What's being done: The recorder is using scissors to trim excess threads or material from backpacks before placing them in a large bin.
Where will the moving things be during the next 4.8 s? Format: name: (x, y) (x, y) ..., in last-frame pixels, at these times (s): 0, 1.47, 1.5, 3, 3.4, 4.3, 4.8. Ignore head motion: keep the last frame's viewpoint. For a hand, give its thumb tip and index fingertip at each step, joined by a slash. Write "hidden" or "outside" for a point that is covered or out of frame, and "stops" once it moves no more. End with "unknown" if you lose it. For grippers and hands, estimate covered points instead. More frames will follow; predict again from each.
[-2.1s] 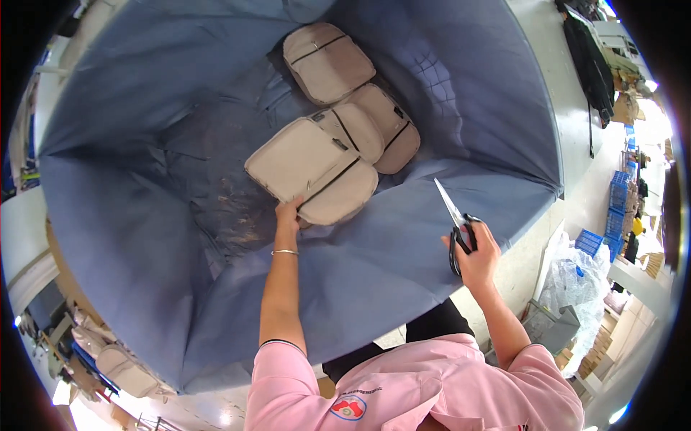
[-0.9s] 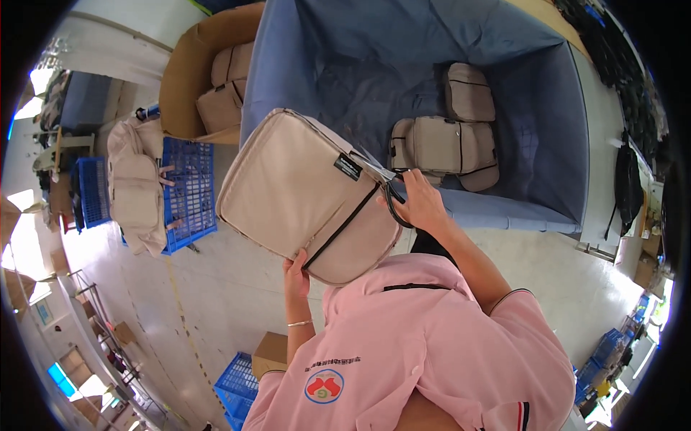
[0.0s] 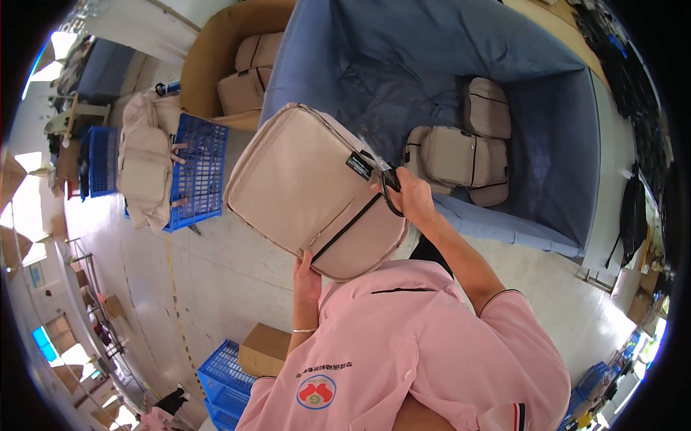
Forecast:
black-handled scissors: (385, 170) (379, 178) (377, 176) (397, 142) (373, 159) (347, 139) (334, 108)
beige backpack with black zipper: (316, 192) (307, 199) (306, 199) (158, 174) (275, 180) (279, 183) (283, 184)
left hand: (306, 252)/(305, 241) (300, 140)/(302, 141) (300, 140)/(303, 141) (118, 248)/(120, 246) (329, 248)/(327, 244) (251, 226)/(253, 224) (262, 230)/(266, 225)
right hand: (378, 186)/(397, 182) (373, 202)/(396, 178) (369, 201)/(394, 176) (385, 149)/(385, 161) (357, 166)/(366, 178) (336, 159)/(358, 153) (319, 129)/(330, 125)

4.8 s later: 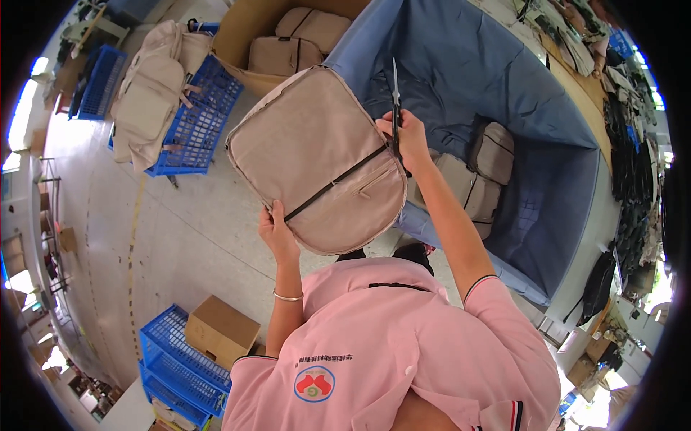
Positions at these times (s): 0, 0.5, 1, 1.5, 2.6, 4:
black-handled scissors: (396, 108) (394, 151) (393, 149) (389, 140) (396, 204) (417, 180)
beige backpack with black zipper: (317, 162) (314, 160) (312, 161) (313, 160) (327, 168) (336, 178)
left hand: (276, 203)/(279, 199) (275, 204)/(278, 199) (276, 203)/(280, 201) (278, 203)/(280, 199) (248, 201)/(249, 198) (353, 117)/(352, 118)
right hand: (375, 122)/(384, 122) (383, 170)/(412, 160) (383, 169)/(409, 168) (378, 160)/(407, 154) (383, 212)/(393, 212) (407, 200)/(429, 184)

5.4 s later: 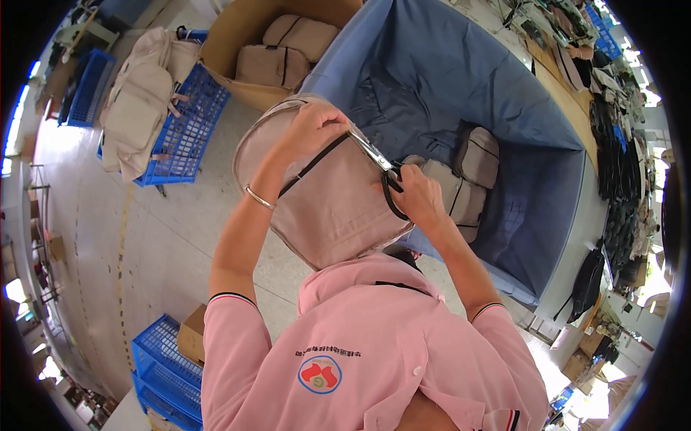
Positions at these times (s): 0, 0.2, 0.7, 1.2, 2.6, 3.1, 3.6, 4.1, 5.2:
black-handled scissors: (388, 168) (388, 166) (464, 201) (465, 258) (514, 282) (511, 273) (520, 226) (420, 213) (406, 208)
beige backpack with black zipper: (322, 183) (324, 183) (298, 78) outside hidden hidden hidden (279, 66) (279, 66)
beige backpack with black zipper: (450, 192) (450, 192) (450, 192) (450, 192) (435, 190) (466, 177) (497, 179) (369, 201) (357, 199)
left hand: (345, 128)/(343, 126) (345, 128)/(344, 127) (194, 13)/(197, 7) outside (408, 208)/(403, 213) (432, 160)/(426, 157) (388, 133)/(381, 120) (286, 205)/(281, 201) (283, 227)/(282, 224)
right hand: (378, 188)/(405, 182) (377, 185)/(404, 179) (451, 202)/(462, 218) (457, 260)/(462, 274) (506, 282)/(514, 283) (505, 276)/(512, 276) (510, 230)/(508, 227) (406, 228)/(413, 230) (396, 216)/(409, 227)

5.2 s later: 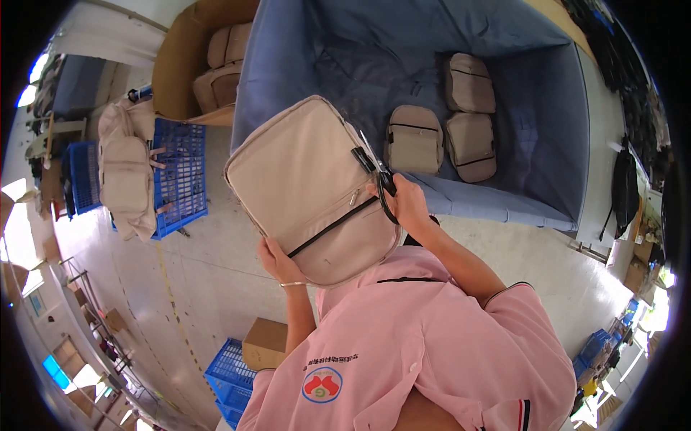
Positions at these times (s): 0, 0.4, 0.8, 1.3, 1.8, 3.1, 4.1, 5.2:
black-handled scissors: (382, 175) (382, 184) (451, 137) (392, 166) (371, 171) (363, 173) (403, 159) (354, 170)
beige backpack with black zipper: (313, 192) (299, 201) (204, 245) (302, 210) (300, 209) (302, 193) (201, 291) (293, 210)
left hand: (272, 237)/(272, 234) (244, 243)/(250, 243) (195, 290)/(189, 289) (262, 147)/(259, 151) (278, 149)/(278, 153) (224, 124)/(229, 118) (153, 327)/(149, 315) (384, 232)/(383, 227)
right hand: (373, 188)/(394, 193) (371, 200)/(387, 204) (428, 149)/(428, 137) (395, 187)/(408, 170) (373, 202)/(396, 169) (362, 198)/(384, 177) (385, 179)/(400, 179) (354, 197)/(377, 164)

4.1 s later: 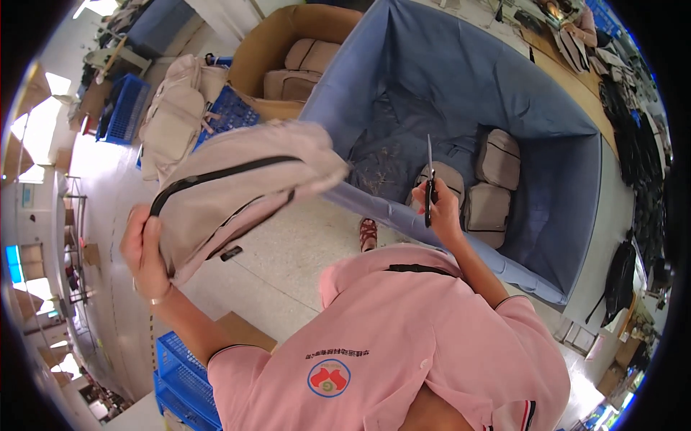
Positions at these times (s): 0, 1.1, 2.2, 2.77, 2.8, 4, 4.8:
black-handled scissors: (431, 180) (389, 181) (382, 177) (376, 169) (376, 167) (427, 176) (441, 155)
beige backpack with black zipper: (244, 194) (322, 196) (318, 195) (318, 196) (318, 196) (308, 220) (354, 149)
left hand: (166, 218)/(168, 207) (395, 243)/(395, 240) (397, 242)/(397, 240) (398, 241)/(398, 238) (398, 241)/(398, 238) (275, 239)/(273, 233) (338, 107)/(340, 106)
right hand: (413, 191)/(424, 196) (382, 201)/(408, 183) (373, 194)/(399, 183) (369, 189)/(395, 182) (368, 186)/(393, 179) (417, 192)/(424, 189) (426, 170)/(447, 155)

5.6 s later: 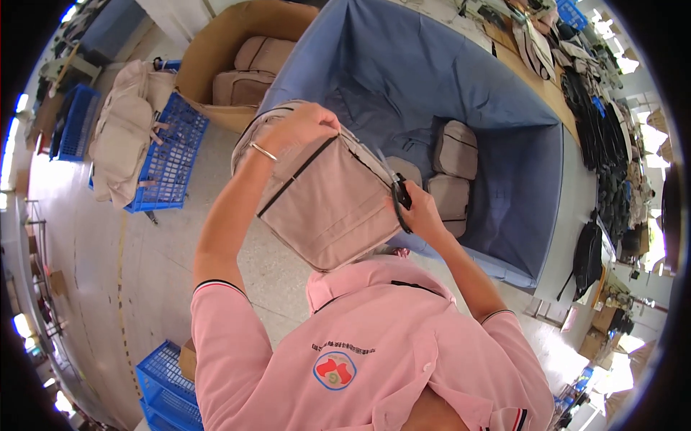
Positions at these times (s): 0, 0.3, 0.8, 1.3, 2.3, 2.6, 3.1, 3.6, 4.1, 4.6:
black-handled scissors: (396, 181) (404, 192) (387, 179) (387, 181) (446, 209) (460, 232) (484, 248) (514, 259) (507, 271) (506, 273)
beige backpack with black zipper: (324, 189) (327, 189) (323, 190) (322, 188) (243, 45) outside (306, 32) hidden hidden hidden
left hand: (334, 132)/(333, 131) (343, 137)/(344, 138) (343, 139)/(345, 139) (343, 139)/(344, 140) (146, 45)/(146, 38) (183, 13)/(179, 13) (348, 92)/(348, 88) (431, 184)/(427, 187) (432, 173)/(428, 180) (440, 159)/(437, 160)
right hand: (388, 202)/(406, 199) (393, 213)/(419, 197) (380, 203)/(407, 188) (384, 203)/(404, 192) (436, 214)/(439, 224) (447, 235)/(453, 251) (471, 251)/(480, 264) (508, 267)/(517, 266) (506, 275)/(513, 274) (504, 275)/(511, 274)

